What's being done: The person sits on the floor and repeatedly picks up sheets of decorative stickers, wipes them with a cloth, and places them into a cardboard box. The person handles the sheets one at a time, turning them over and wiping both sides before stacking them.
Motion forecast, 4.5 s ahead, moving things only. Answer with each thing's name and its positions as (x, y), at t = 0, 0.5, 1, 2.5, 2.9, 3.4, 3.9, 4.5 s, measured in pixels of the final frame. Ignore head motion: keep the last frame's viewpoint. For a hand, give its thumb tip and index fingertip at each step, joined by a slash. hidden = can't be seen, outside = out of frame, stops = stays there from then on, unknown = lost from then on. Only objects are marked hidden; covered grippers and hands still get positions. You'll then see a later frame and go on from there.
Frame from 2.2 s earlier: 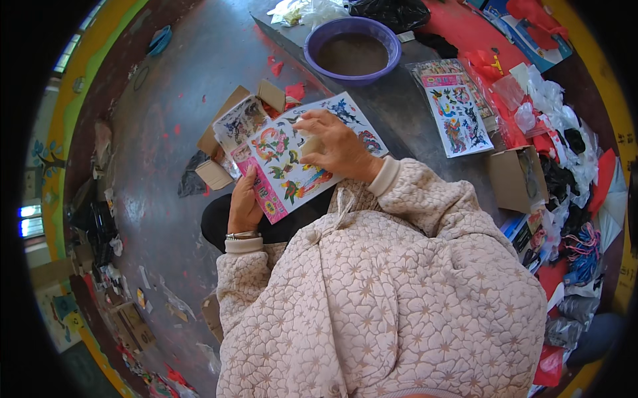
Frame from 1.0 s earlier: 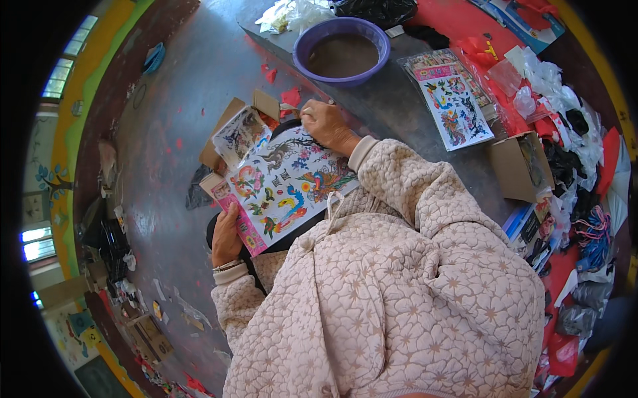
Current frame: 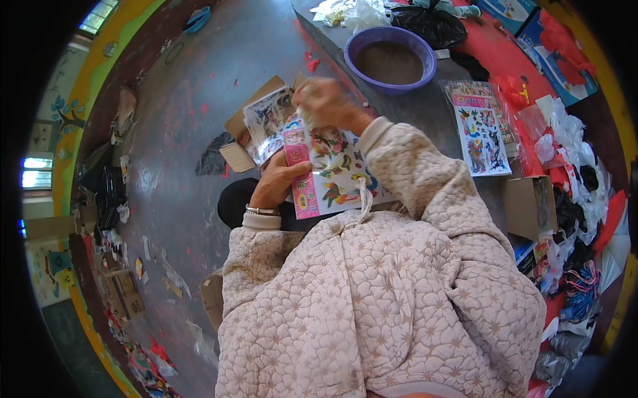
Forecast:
off-white wiping cloth: (306, 112) (315, 147) (399, 103) (425, 80) (368, 119) (321, 155) (441, 140) (445, 175)
phoenix sticker sheet with pink header: (337, 169) (326, 136) (320, 152) (324, 129) (334, 150) (308, 155) (322, 87) (444, 111)
left hand: (306, 162)/(309, 151) (286, 153)/(289, 145) (271, 170)/(274, 162) (207, 144)/(248, 126) (277, 173)/(279, 157) (264, 186)/(263, 164) (241, 143)/(248, 125) (285, 103)/(303, 93)
right hand: (302, 103)/(300, 99) (320, 139)/(324, 133) (401, 85)/(403, 87) (415, 114)/(406, 96) (426, 126)/(414, 115) (319, 146)/(317, 139) (426, 125)/(448, 85) (457, 138)/(451, 132)

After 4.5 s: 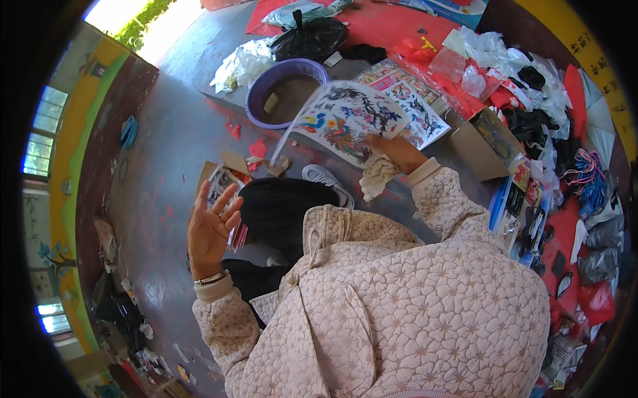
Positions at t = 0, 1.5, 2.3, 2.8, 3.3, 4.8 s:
off-white wiping cloth: (377, 175) (426, 155) (429, 157) (428, 160) stops
phoenix sticker sheet with pink header: (344, 119) (408, 111) (405, 113) stops
left hand: (202, 199)/(215, 180) (325, 155)/(335, 156) (329, 159)/(338, 161) (328, 164)/(337, 164) stops
right hand: (369, 136)/(363, 133) (426, 134)/(422, 140) (429, 135)/(424, 139) (426, 141)/(424, 143) (428, 141)/(428, 141) (427, 146)/(430, 147)

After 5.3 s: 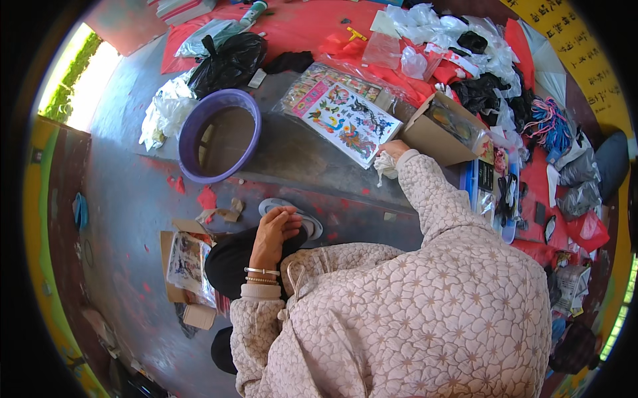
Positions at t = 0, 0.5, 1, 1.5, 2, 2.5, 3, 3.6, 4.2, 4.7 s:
off-white wiping cloth: (385, 165) (396, 164) (179, 227) (171, 278) (171, 287) (171, 296) (169, 290) (165, 304) (170, 299) (171, 293)
phoenix sticker sheet with pink header: (348, 119) (354, 119) (328, 127) stops
left hand: (287, 211)/(294, 210) (274, 207)/(295, 210) (175, 315)/(183, 293) (169, 300)/(168, 298) (170, 298)/(171, 284) (171, 297)/(171, 290) (167, 307)/(169, 297) (163, 319)/(156, 303) (161, 320)/(158, 303) (196, 299)/(181, 296)
right hand: (377, 149)/(377, 151) (385, 134)/(383, 145) (157, 203)/(156, 213) (154, 248)/(156, 257) (154, 274)/(148, 280) (161, 292)/(168, 289) (148, 269)/(151, 276) (153, 284)/(152, 283) (147, 267)/(152, 281) (188, 318)/(171, 323)

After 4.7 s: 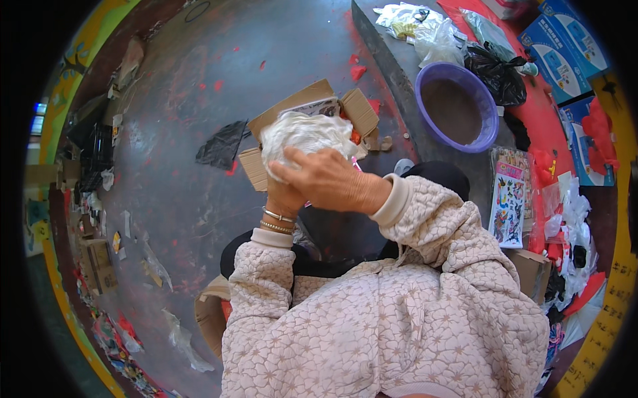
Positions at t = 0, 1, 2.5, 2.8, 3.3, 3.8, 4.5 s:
off-white wiping cloth: (307, 137) (324, 146) (324, 124) (323, 140) (370, 94) (375, 99) (367, 103)
phoenix sticker sheet with pink header: (317, 109) (317, 109) (317, 109) (317, 109) (317, 109) (317, 144) (317, 144)
left hand: (311, 169)/(300, 148) (297, 146)/(318, 136) (301, 143)/(313, 143) (295, 144)/(312, 133) (263, 141)/(270, 137) (343, 176)/(328, 157) (329, 178)/(327, 179)
right hand: (301, 180)/(277, 162) (327, 113)/(323, 116) (339, 102)/(329, 98) (328, 117)/(318, 117) (393, 71)/(381, 71) (390, 72)/(380, 73) (380, 73)/(369, 75)

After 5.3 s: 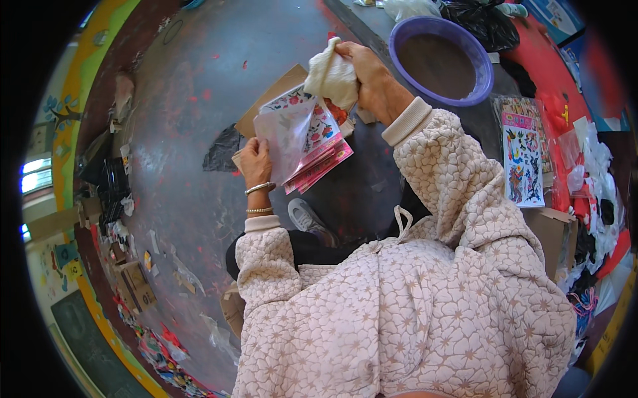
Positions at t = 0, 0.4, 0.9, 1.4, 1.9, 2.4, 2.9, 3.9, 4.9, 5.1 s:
off-white wiping cloth: (331, 77) (331, 97) (334, 116) (327, 109) (338, 99) (477, 153) (519, 229) (422, 185) (442, 166) (481, 171)
phoenix sticker sheet with pink header: (286, 132) (241, 114) (272, 122) (268, 76) (235, 114) (335, 120) (443, 216) (423, 225) (402, 231) (401, 228)
left hand: (265, 139)/(266, 146) (218, 138)/(219, 142) (254, 160)/(253, 153) (210, 153)/(242, 128) (230, 167)/(219, 148) (261, 178)/(258, 149) (373, 196)/(388, 182) (384, 208)/(389, 190) (338, 225)/(342, 206) (317, 233)/(321, 215)
right hand: (336, 44)/(324, 52) (312, 57)/(305, 77) (299, 94)/(298, 100) (301, 80)/(293, 80) (314, 63)/(303, 76) (475, 113)/(460, 105) (532, 201)/(520, 206) (427, 185)/(430, 175) (446, 162)/(450, 162) (492, 152)/(494, 154)

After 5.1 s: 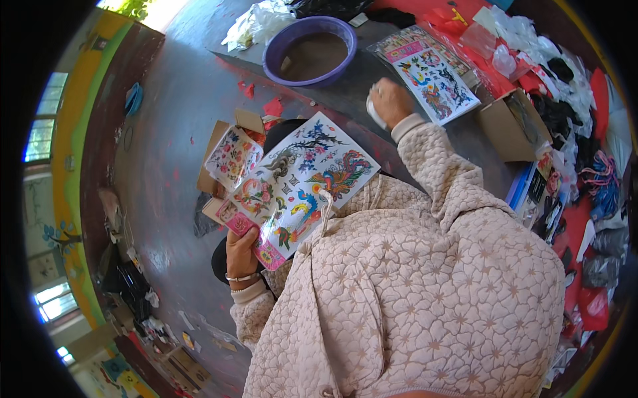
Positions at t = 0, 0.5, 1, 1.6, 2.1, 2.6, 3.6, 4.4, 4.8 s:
off-white wiping cloth: (375, 110) (290, 160) (382, 88) (374, 117) (295, 145) (292, 122) (283, 54) (377, 155) (299, 158)
phoenix sticker sheet with pink header: (297, 187) (295, 191) (296, 173) (288, 168) (280, 182) (289, 188) (221, 94) (282, 171) (295, 174)
left hand: (256, 227)/(252, 213) (264, 226)/(263, 215) (259, 220)/(255, 206) (255, 214)/(250, 200) (255, 224)/(250, 211) (258, 227)/(254, 212) (136, 193)/(168, 139) (257, 213)/(255, 198) (262, 209)/(262, 196)
right hand: (371, 89)/(377, 90) (288, 151)/(291, 146) (372, 68)/(378, 70) (364, 102)/(369, 99) (301, 132)/(302, 127) (283, 141)/(286, 138) (247, 40)/(251, 51) (370, 129)/(360, 136) (303, 157)/(302, 150)

